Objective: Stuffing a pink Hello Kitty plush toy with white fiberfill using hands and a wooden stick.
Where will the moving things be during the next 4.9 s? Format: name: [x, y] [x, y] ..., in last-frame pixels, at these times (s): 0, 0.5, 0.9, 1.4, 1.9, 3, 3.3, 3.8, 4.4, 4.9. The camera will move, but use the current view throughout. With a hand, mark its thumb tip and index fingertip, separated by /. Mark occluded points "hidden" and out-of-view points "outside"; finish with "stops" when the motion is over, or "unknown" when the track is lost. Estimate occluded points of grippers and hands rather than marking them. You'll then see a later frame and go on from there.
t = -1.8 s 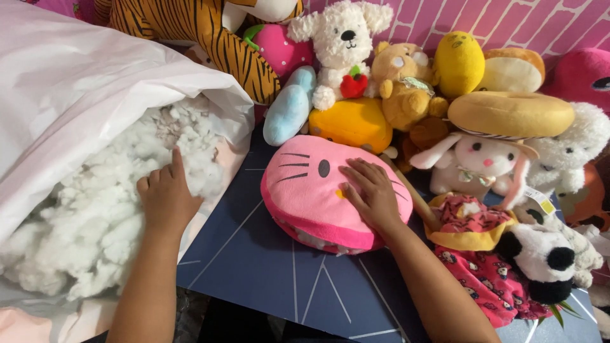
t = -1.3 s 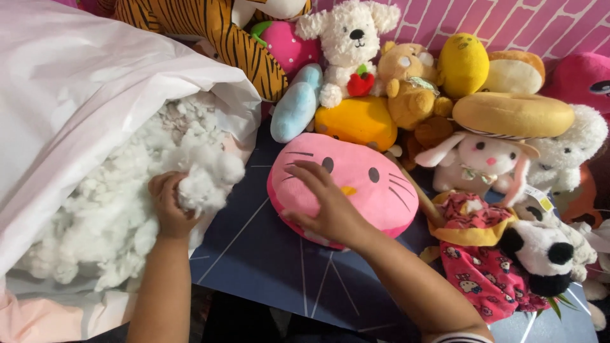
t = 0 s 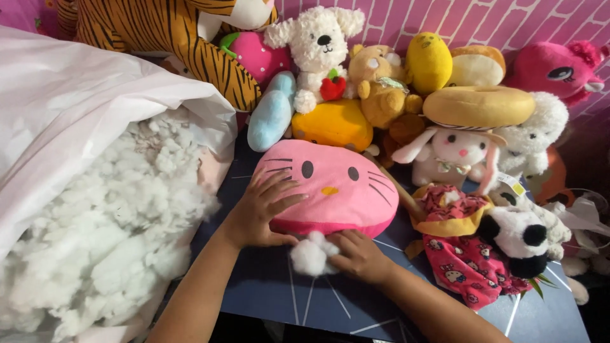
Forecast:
pink Hello Kitty plush: [326, 191] [327, 183] [326, 179] [324, 179] [326, 177] [326, 179] [325, 183] [324, 181] [323, 191] [322, 196]
clump of white fiberfill: [313, 255] [301, 215] [304, 215] [293, 223] hidden hidden hidden hidden hidden hidden
left hand: [301, 243]/[306, 197] [298, 193]/[311, 171] [307, 219]/[319, 193] [288, 185]/[291, 170] [298, 209]/[308, 177] [303, 213]/[309, 206] [298, 203]/[305, 182] [299, 198]/[309, 180] [294, 218]/[309, 213] [308, 232]/[313, 220]
right hand: [329, 259]/[330, 256] [310, 230]/[314, 221] [307, 205]/[305, 201] [296, 229]/[292, 214] [299, 223]/[290, 212] [318, 210]/[313, 207] [324, 231]/[310, 209] [308, 236]/[296, 197] [321, 207]/[312, 198] [324, 261]/[313, 195]

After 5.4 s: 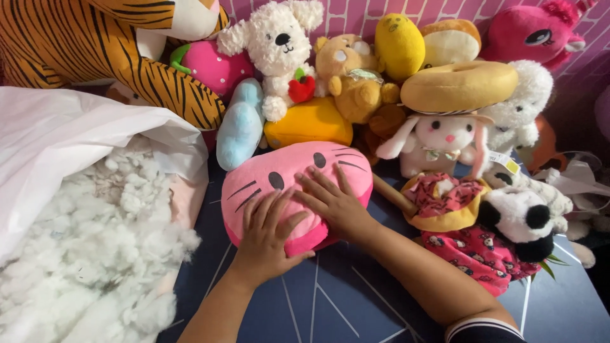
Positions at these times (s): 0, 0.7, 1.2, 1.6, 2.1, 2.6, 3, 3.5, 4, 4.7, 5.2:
wooden stick: [392, 193] [378, 172] [389, 273] [342, 247] [320, 260] [309, 246] [321, 275] [325, 252] [314, 257] [307, 253] [308, 265]
left hand: [316, 250]/[305, 214] [303, 259]/[310, 213] [282, 230]/[307, 210] [308, 245]/[318, 216] [290, 215]/[310, 212] [281, 225]/[311, 213] [302, 236]/[311, 213] [304, 229]/[314, 214] [272, 228]/[309, 212] [276, 226]/[306, 211] [272, 234]/[305, 213]
right hand: [319, 206]/[294, 191] [376, 184]/[382, 169] [441, 308]/[403, 276] [366, 267]/[333, 251] [340, 305]/[329, 303] [298, 284]/[306, 277] outside [306, 293]/[317, 285] [303, 283]/[303, 273] [296, 279]/[299, 276] [292, 285]/[297, 284]

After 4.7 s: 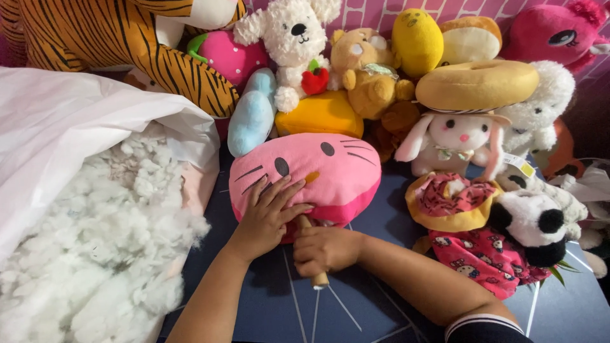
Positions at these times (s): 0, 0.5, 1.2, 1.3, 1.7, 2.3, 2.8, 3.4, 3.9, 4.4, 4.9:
wooden stick: [312, 247] [311, 257] [311, 252] [312, 265] [313, 252] [319, 261] [323, 271] [326, 272] [329, 266] [329, 255] [317, 269]
left hand: [281, 219]/[312, 205] [277, 227]/[311, 208] [288, 225]/[310, 207] [289, 225]/[309, 207] [293, 222]/[309, 208] [294, 228]/[313, 208] [288, 227]/[310, 208] [274, 218]/[307, 209] [270, 219]/[304, 214] [272, 221]/[303, 218] [276, 219]/[301, 211]
right hand: [298, 272]/[302, 269] [294, 277]/[300, 277] [295, 271]/[300, 270] [292, 289]/[301, 279] [295, 268]/[300, 270] [304, 290]/[310, 281] [313, 339]/[326, 327] [308, 332]/[325, 321] [313, 303]/[319, 294] [315, 272]/[324, 263] [316, 327]/[315, 320]

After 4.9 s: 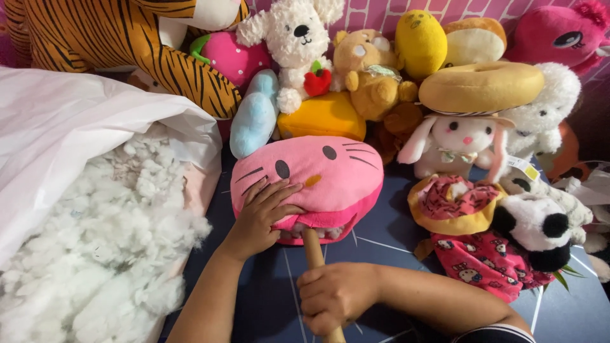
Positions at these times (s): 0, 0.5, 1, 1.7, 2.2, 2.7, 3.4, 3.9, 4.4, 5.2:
wooden stick: [318, 272] [316, 271] [313, 251] [310, 250] [316, 270] [320, 273] [321, 275] [323, 268] [328, 251] [350, 245]
left hand: [278, 221]/[302, 213] [281, 218]/[307, 211] [276, 215]/[304, 201] [276, 204]/[290, 195] [268, 208]/[273, 206] [280, 232]/[293, 184] [275, 211]/[301, 186] [282, 216]/[300, 186] [285, 216]/[301, 189] [291, 218]/[304, 191]
right hand: [317, 330]/[316, 323] outside/[314, 337] [304, 287]/[303, 284] [301, 284]/[309, 283] [304, 301]/[311, 297] [311, 305]/[305, 298] [313, 329]/[311, 314] [308, 298]/[316, 289] [314, 268]/[323, 258] [333, 256]/[334, 248]

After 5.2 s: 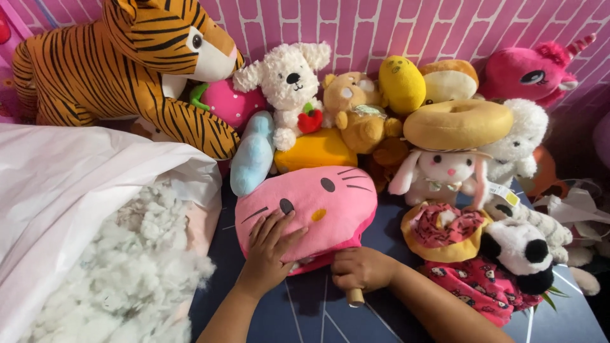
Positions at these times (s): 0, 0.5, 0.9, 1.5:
wooden stick: [353, 278] [361, 288] [366, 297] [335, 286]
left hand: [295, 253]/[306, 229] [305, 257]/[308, 231] [300, 258]/[308, 233] [289, 262]/[309, 248]
right hand: [338, 290]/[338, 282] [349, 312]/[347, 301] outside/[353, 341] [316, 296]/[315, 292]

